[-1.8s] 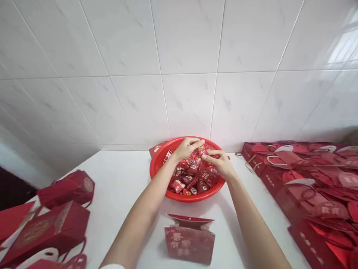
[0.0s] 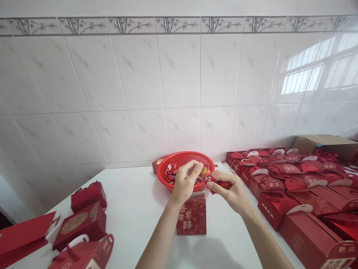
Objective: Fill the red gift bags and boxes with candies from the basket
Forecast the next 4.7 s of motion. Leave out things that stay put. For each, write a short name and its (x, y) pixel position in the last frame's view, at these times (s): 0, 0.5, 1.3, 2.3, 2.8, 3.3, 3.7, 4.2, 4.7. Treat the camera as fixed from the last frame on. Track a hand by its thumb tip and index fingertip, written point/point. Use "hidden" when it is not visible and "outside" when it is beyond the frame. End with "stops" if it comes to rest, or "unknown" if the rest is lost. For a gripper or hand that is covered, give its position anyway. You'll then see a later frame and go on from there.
handful of red wrapped candies: (219, 184) (214, 188) (219, 185) (191, 162) (199, 164) (195, 163) (208, 173) (204, 158) (201, 161)
gold and red wrapped candy: (204, 172) (203, 173) (213, 168) (316, 162) outside outside hidden hidden hidden
left hand: (205, 162)/(202, 175) (201, 163)/(199, 176) (208, 165)/(211, 166) (197, 160)/(192, 155) (200, 161)/(196, 156) (199, 162)/(195, 156) (210, 171)/(206, 164) (196, 170)/(193, 160) (196, 185)/(194, 178)
right hand: (207, 182)/(210, 190) (203, 188)/(206, 196) (214, 175)/(213, 179) (320, 171)/(322, 173) unknown

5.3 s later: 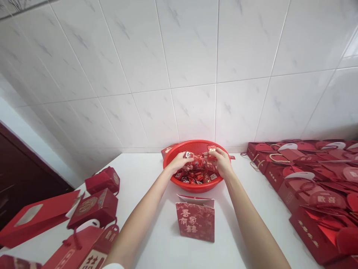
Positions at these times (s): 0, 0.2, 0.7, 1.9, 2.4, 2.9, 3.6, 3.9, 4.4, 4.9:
left hand: (197, 160)/(193, 158) (195, 155)/(192, 153) (192, 156)/(192, 152) (185, 158)/(188, 150) (193, 149)/(192, 143) (205, 149)/(205, 146) (193, 147)/(196, 146) (193, 146)/(199, 144) (194, 145)/(197, 146) (205, 158)/(207, 154)
right hand: (208, 152)/(210, 152) (206, 152)/(207, 154) (201, 158)/(202, 158) (206, 150)/(209, 151) (202, 154)/(205, 157) (215, 146)/(217, 148) (213, 148)/(216, 149) (212, 148)/(215, 148) (213, 149)/(217, 148) (214, 148)/(218, 149)

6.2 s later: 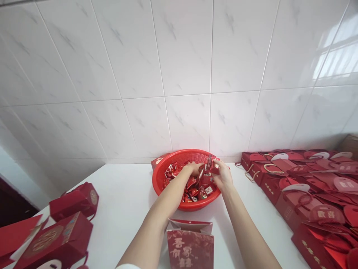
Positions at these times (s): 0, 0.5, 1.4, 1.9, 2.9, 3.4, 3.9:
left hand: (202, 172)/(202, 171) (194, 168)/(193, 166) (186, 167)/(186, 167) (185, 163)/(185, 160) (192, 160)/(195, 158) (194, 164)/(194, 163) (189, 172)/(189, 166)

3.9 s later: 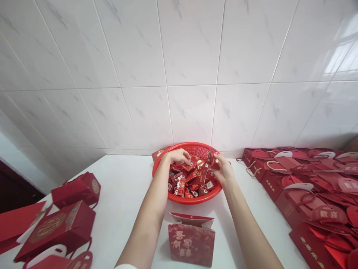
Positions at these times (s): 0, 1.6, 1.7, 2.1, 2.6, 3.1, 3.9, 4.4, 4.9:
red floral gift bag with gold characters: (191, 242) (191, 242) (191, 242) (191, 242) (191, 242) (191, 242) (191, 242) (195, 236) (198, 223)
handful of red wrapped candies: (213, 161) (216, 158) (217, 158) (216, 159) (215, 159) (215, 160) (228, 175) (232, 187) (220, 187)
left hand: (190, 167)/(191, 160) (192, 169)/(195, 165) (194, 168)/(196, 163) (194, 192)/(198, 186) (195, 173)/(202, 171) (202, 147)/(203, 143) (189, 179)/(188, 163) (187, 221)/(181, 238) (190, 207)/(195, 213)
right hand: (212, 154)/(214, 154) (217, 152)/(219, 154) (217, 152)/(219, 154) (217, 151)/(219, 154) (216, 152)/(217, 154) (214, 151)/(216, 154) (219, 169)/(215, 155) (220, 184)/(216, 165) (209, 190)/(203, 174)

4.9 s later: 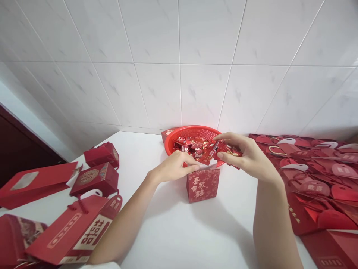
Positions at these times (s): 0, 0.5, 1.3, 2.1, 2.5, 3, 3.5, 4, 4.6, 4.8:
handful of red wrapped candies: (227, 152) (218, 157) (213, 164) (217, 164) (216, 166) (216, 161) (207, 158) (206, 159) hidden hidden
left hand: (199, 168)/(203, 173) (199, 180)/(204, 163) (200, 179)/(207, 165) (200, 179)/(206, 165) (200, 179)/(206, 167) (200, 180)/(203, 165) (201, 179)/(205, 168) (200, 180)/(205, 166) (202, 179)/(205, 165) (200, 178)/(206, 163)
right hand: (218, 154)/(213, 143) (214, 162)/(204, 154) (211, 162)/(207, 166) (215, 159)/(211, 162) (217, 163)/(213, 170) (212, 157)/(207, 158) (200, 158)/(202, 154) (201, 158)/(199, 161) (210, 151)/(205, 149) (212, 150)/(208, 148)

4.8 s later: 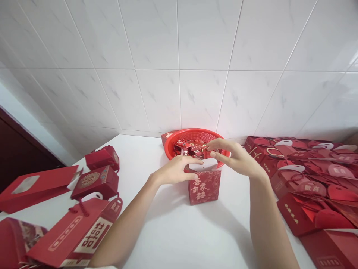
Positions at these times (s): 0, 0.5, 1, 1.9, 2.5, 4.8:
red floral gift bag with gold characters: (204, 185) (202, 182) (205, 171) (206, 172) (211, 166) hidden
left hand: (200, 179)/(206, 165) (196, 163)/(202, 155) (193, 152)/(192, 136) (195, 156)/(194, 138) (190, 145)/(192, 144) (191, 156)/(189, 164)
right hand: (210, 152)/(206, 150) (211, 164)/(204, 151) (212, 152)/(210, 151) (215, 145)/(214, 151) (222, 139)/(223, 147) unknown

